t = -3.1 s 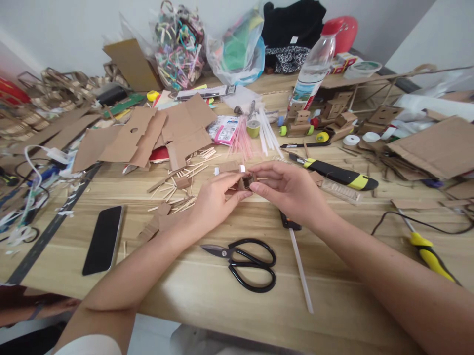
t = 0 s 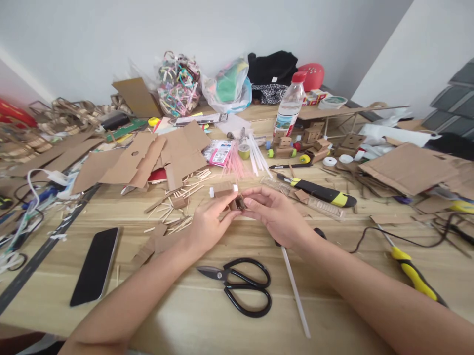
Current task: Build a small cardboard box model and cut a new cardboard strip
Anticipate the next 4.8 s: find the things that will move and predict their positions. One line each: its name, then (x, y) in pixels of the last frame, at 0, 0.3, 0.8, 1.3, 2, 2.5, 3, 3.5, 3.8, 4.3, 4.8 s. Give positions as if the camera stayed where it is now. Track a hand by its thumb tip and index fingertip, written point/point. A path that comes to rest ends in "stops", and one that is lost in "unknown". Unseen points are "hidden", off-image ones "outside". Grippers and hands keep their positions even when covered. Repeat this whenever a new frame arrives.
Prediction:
left hand: (236, 208)/(242, 192) (237, 209)/(242, 195) (243, 213)/(244, 195) (246, 208)/(248, 197) (243, 207)/(241, 195) (243, 207)/(240, 193) (238, 202)/(237, 183) (235, 201)/(236, 184) (239, 205)/(244, 192) (243, 210)/(248, 195) (241, 213)/(246, 196)
right hand: (244, 200)/(243, 196) (244, 201)/(243, 195) (243, 203)/(244, 198) (236, 204)/(245, 196) (235, 206)/(248, 189) (233, 207)/(250, 186) (236, 205)/(255, 183) (249, 195)/(247, 189) (245, 201)/(247, 189) (243, 205)/(245, 192) (246, 205)/(243, 190)

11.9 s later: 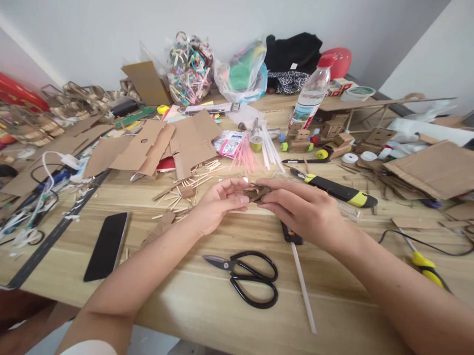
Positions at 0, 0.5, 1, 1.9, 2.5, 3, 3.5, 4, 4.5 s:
left hand: (253, 200)/(246, 187) (257, 203)/(252, 189) (252, 191)/(244, 186) (256, 192)/(244, 192) (252, 188)/(246, 189) (254, 191)/(245, 192) (252, 190)/(244, 188) (254, 193)/(243, 191) (254, 193)/(245, 188)
right hand: (265, 198)/(260, 213) (264, 198)/(258, 210) (272, 192)/(268, 208) (260, 204)/(251, 206) (263, 202)/(253, 204) (262, 201)/(253, 205) (251, 206)/(252, 197) (252, 199)/(251, 196) (258, 195)/(253, 197)

